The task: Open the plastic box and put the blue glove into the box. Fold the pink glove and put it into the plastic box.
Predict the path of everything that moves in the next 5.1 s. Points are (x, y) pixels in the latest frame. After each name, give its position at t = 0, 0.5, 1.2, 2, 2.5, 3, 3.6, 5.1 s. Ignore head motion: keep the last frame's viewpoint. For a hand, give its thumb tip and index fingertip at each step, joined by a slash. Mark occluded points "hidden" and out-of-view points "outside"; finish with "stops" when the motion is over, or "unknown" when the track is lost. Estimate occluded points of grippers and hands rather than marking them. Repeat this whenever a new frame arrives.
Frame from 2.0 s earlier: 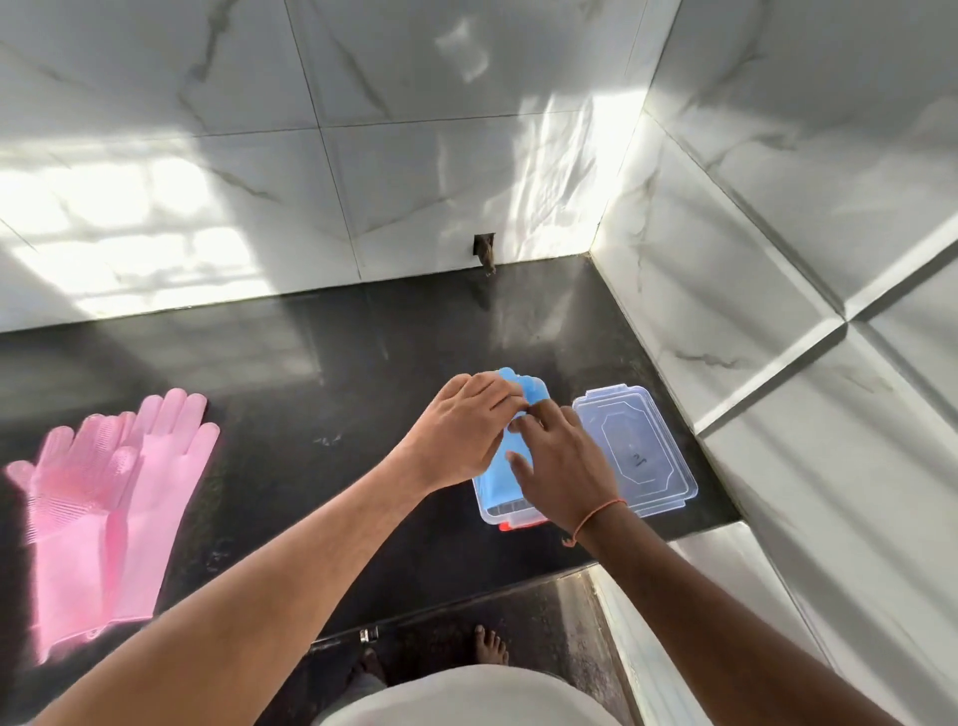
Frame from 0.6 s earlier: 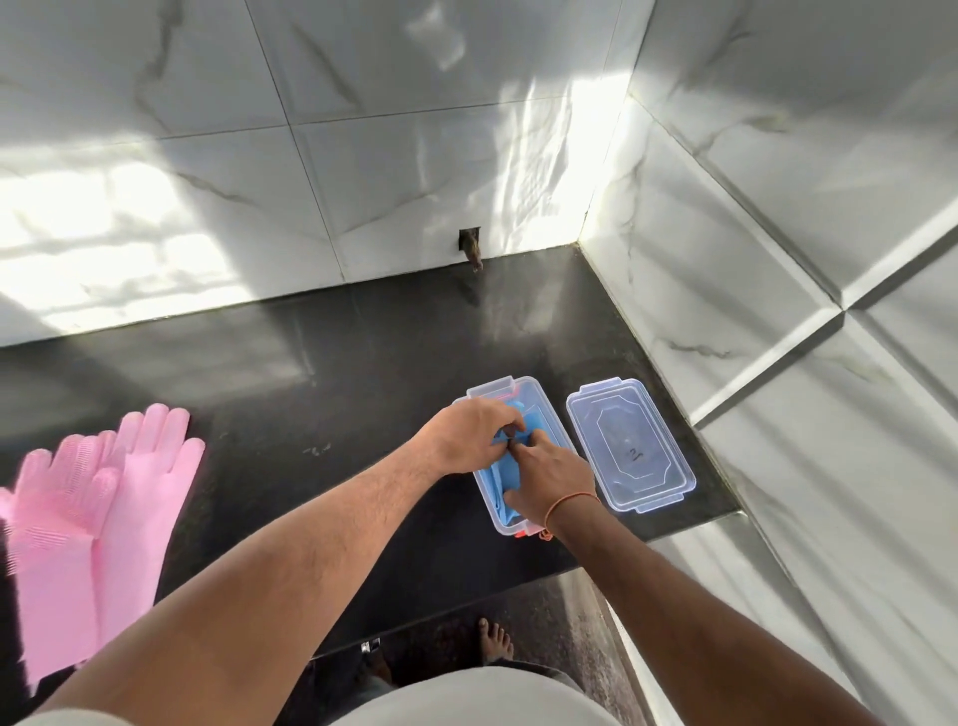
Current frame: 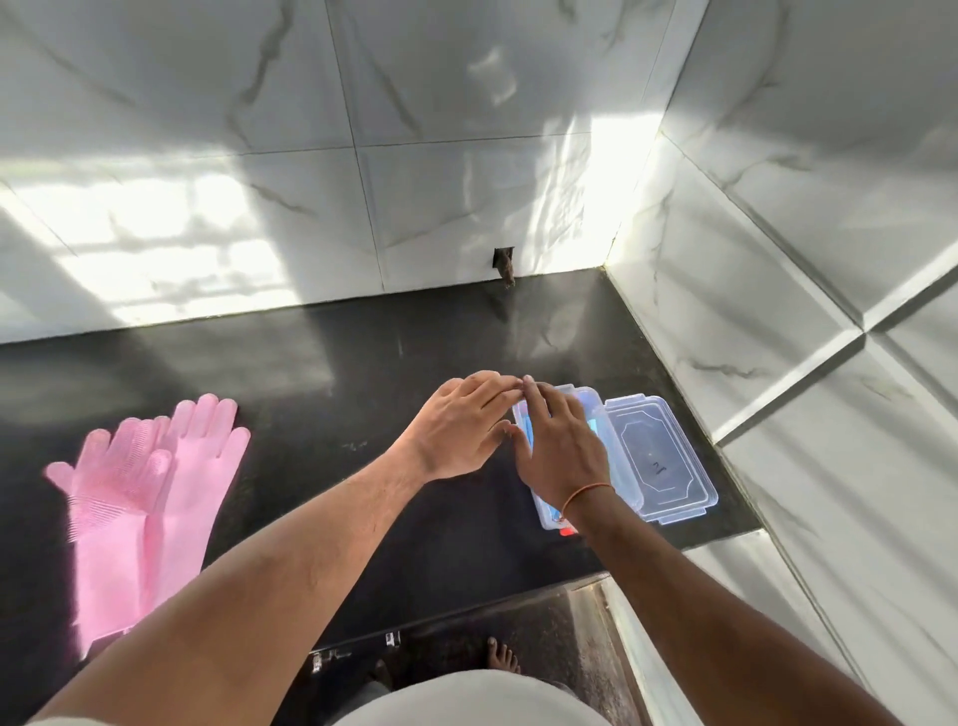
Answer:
pink silicone glove: (109, 527) (109, 527) (119, 518) (326, 467) (444, 470) (367, 454) (335, 500) (387, 496)
pink silicone glove: (192, 494) (192, 494) (180, 500) (377, 454) (486, 440) (419, 478) (418, 460) (456, 454)
left hand: (506, 425)/(518, 389) (285, 474)/(296, 429) (138, 533)/(84, 527) (322, 492)/(319, 433) (426, 462)/(419, 457) (322, 428)/(366, 447) (289, 495)/(294, 482) (406, 463)/(418, 447)
right hand: (513, 423)/(530, 378) (307, 469)/(313, 411) (179, 530)/(228, 500) (404, 456)/(383, 449) (485, 421)/(474, 403) (321, 497)/(327, 492) (411, 461)/(422, 431) (456, 398)/(456, 398)

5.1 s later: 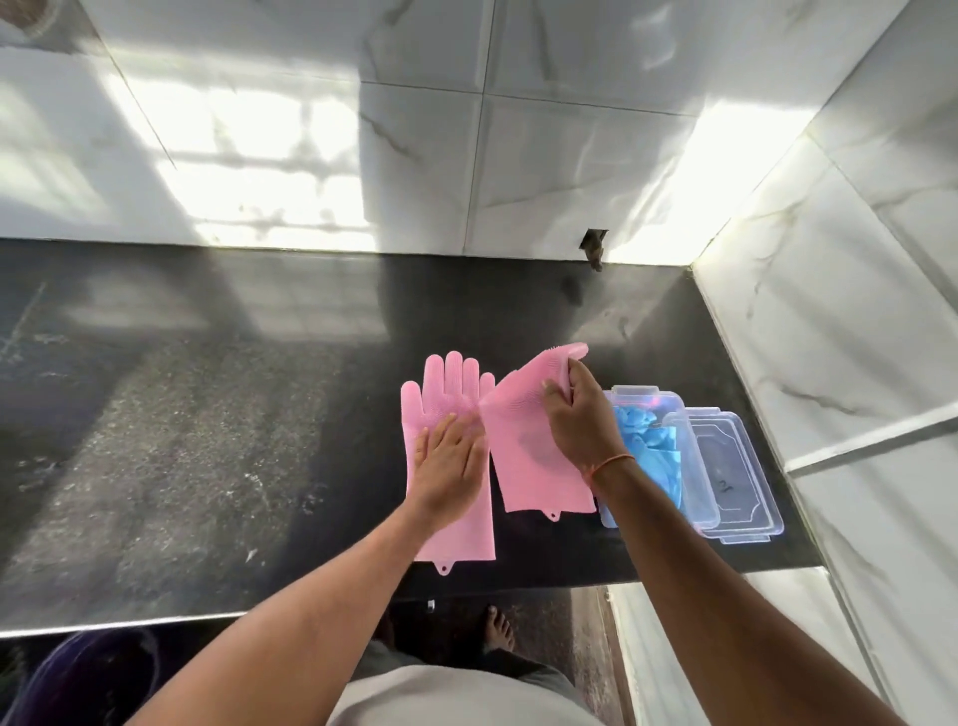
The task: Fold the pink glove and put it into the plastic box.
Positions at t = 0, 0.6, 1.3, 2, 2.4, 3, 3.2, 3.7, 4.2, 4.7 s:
pink silicone glove: (448, 464) (350, 455) (360, 446) stops
pink silicone glove: (536, 439) (451, 454) (443, 460) (468, 460) (474, 452) (464, 455) (460, 456) (372, 423) (352, 442) (350, 445)
left hand: (481, 437)/(488, 422) (318, 439)/(324, 398) (372, 451)/(387, 398) (406, 428)/(403, 384) (418, 425)/(410, 381) (511, 415)/(478, 391) (495, 413)/(480, 387) (348, 389)/(355, 397) (315, 413)/(311, 405) (321, 427)/(312, 408)
right hand: (550, 383)/(547, 382) (372, 482)/(389, 415) (470, 457)/(497, 433) (500, 443)/(502, 448) (502, 430)/(503, 431) (490, 491)/(509, 468) (480, 507)/(490, 479) (391, 493)/(379, 455) (337, 520)/(316, 501) (316, 532)/(298, 520)

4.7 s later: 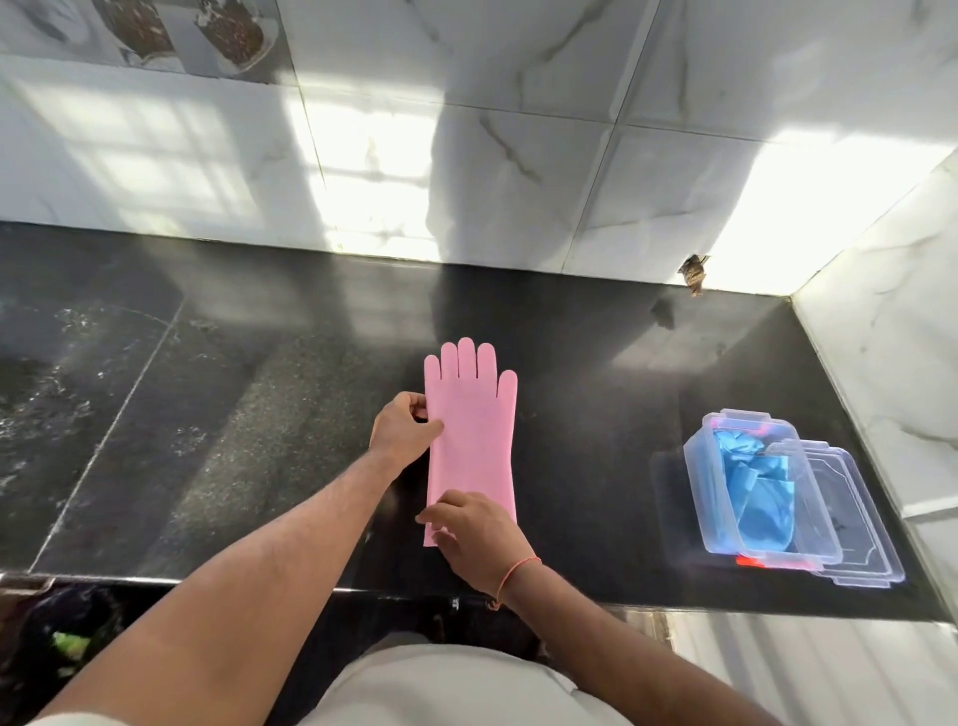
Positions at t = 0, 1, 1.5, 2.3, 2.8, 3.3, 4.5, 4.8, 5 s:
pink silicone glove: (472, 442) (469, 450) (467, 457) (471, 463) (470, 464) (472, 476) (473, 508) (474, 494) (471, 482)
left hand: (435, 424)/(426, 405) (429, 525)/(424, 528) (430, 534)/(425, 534) (426, 546)/(421, 545) (435, 534)/(426, 495) (439, 607)/(441, 540) (456, 571)/(469, 561) (434, 507)/(439, 517) (445, 464)/(444, 460)
right hand: (438, 520)/(419, 508) (511, 517)/(512, 526) (512, 534)/(508, 538) (512, 550)/(511, 558) (506, 537)/(518, 516) (498, 580)/(502, 547) (527, 591)/(523, 585) (493, 561)/(492, 512) (496, 491)/(494, 484)

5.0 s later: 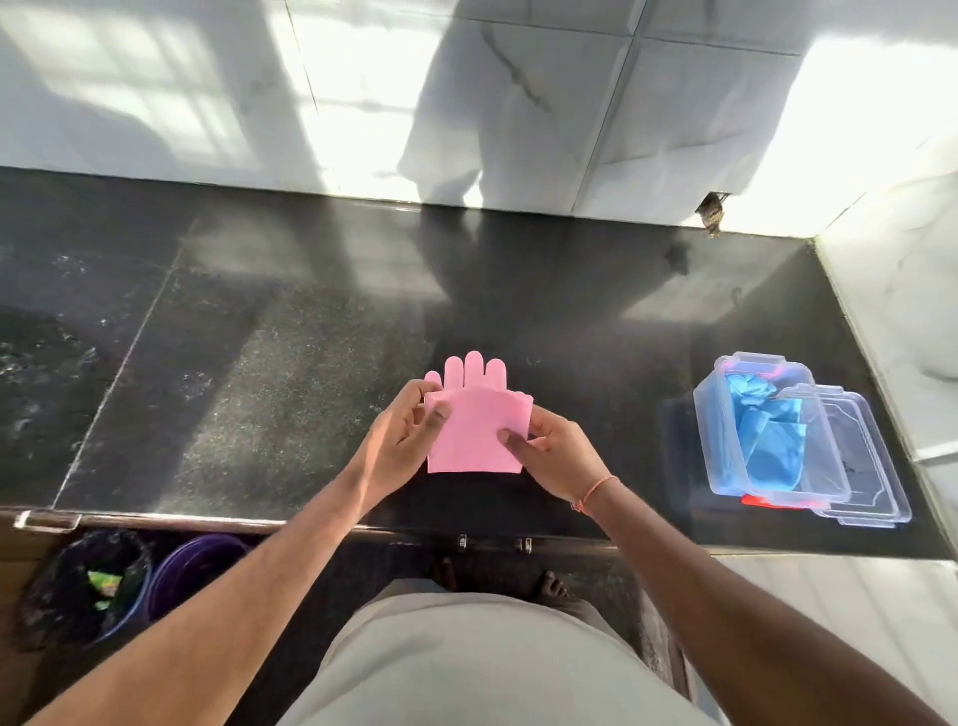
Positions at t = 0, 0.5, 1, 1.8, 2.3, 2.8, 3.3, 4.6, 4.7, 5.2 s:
clear plastic box with red clips: (771, 431) (771, 431) (771, 431) (771, 431) (771, 431) (771, 431) (771, 431) (771, 431) (771, 431) (731, 398)
pink silicone glove: (476, 422) (474, 417) (476, 423) (475, 426) (499, 407) (672, 396) (739, 418) (724, 410) (722, 410) (684, 400)
left hand: (449, 402)/(448, 400) (441, 432)/(423, 395) (469, 424)/(461, 373) (448, 416)/(414, 388) (501, 393)/(485, 391) (677, 384)/(681, 369) (771, 410)/(760, 386) (744, 426)/(758, 385) (743, 430)/(756, 387) (701, 400)/(689, 394)
right hand: (502, 432)/(499, 426) (498, 402)/(509, 396) (482, 423)/(489, 375) (486, 433)/(521, 416) (516, 414)/(525, 397) (734, 397)/(742, 380) (814, 424)/(822, 411) (745, 445)/(749, 403) (740, 448)/(741, 403) (757, 427)/(729, 409)

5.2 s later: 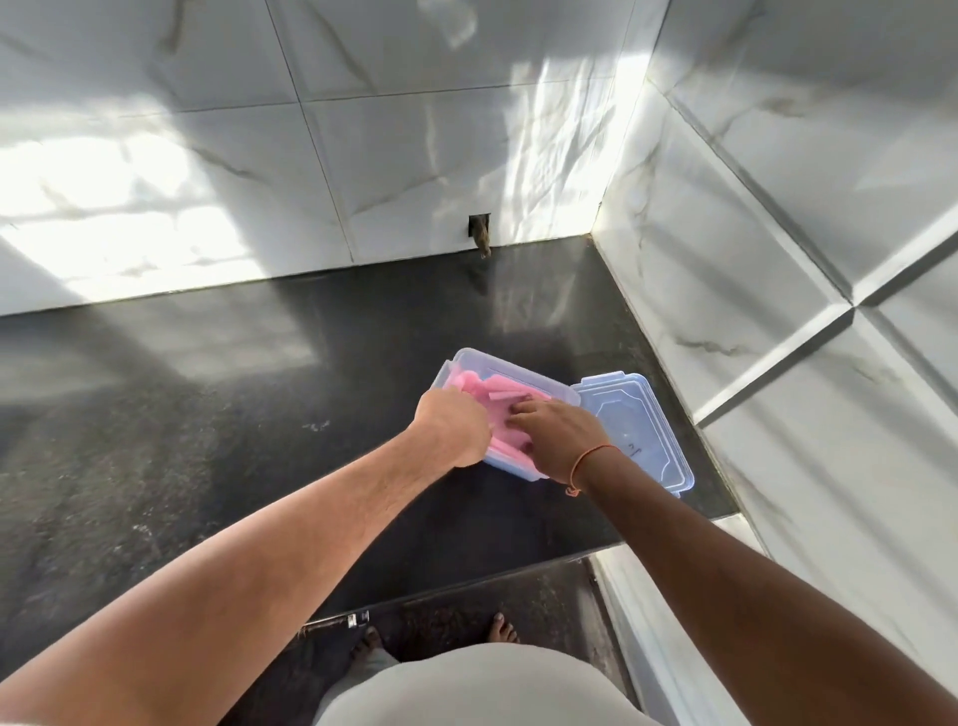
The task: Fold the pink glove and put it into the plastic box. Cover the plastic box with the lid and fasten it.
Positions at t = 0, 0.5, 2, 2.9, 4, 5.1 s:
clear plastic box with red clips: (504, 415) (462, 423) stops
clear plastic lid: (633, 436) (633, 436) (623, 379) (450, 407) (453, 415) (456, 417)
pink silicone glove: (501, 416) (469, 421) (459, 425) stops
left hand: (466, 427)/(467, 420) (443, 421)/(443, 404) (586, 320)/(581, 321) (374, 390)/(366, 377) (393, 406)/(389, 414) (382, 401)/(391, 426)
right hand: (529, 438)/(507, 425) (496, 420)/(490, 395) (672, 433)/(656, 439) (522, 403)/(524, 402) (509, 422)/(523, 421) (512, 418)/(507, 419)

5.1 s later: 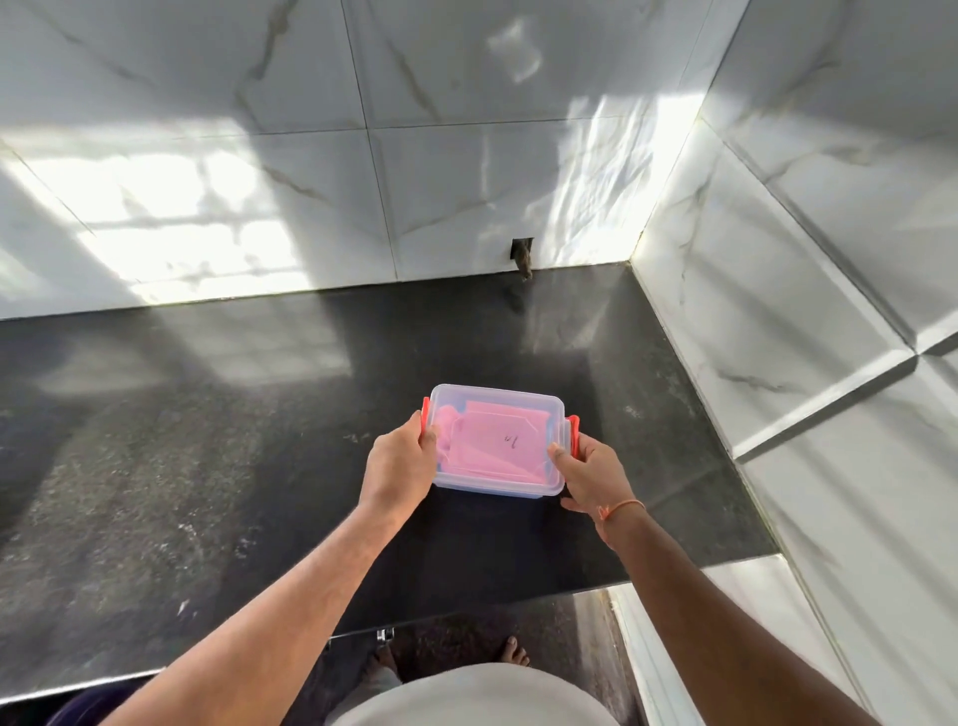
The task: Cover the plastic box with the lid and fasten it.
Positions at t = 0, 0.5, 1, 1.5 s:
clear plastic box with red clips: (497, 446) (498, 444) (465, 448) (401, 463)
clear plastic lid: (497, 437) (498, 437) (464, 442) (393, 462)
pink silicone glove: (495, 442) (496, 441) (463, 445) (399, 457)
left hand: (428, 418)/(434, 443) (424, 421)/(416, 397) (393, 436)/(386, 415) (318, 471)/(292, 444)
right hand: (554, 442)/(548, 443) (557, 441)/(577, 416) (525, 439)/(524, 418) (454, 451)/(472, 410)

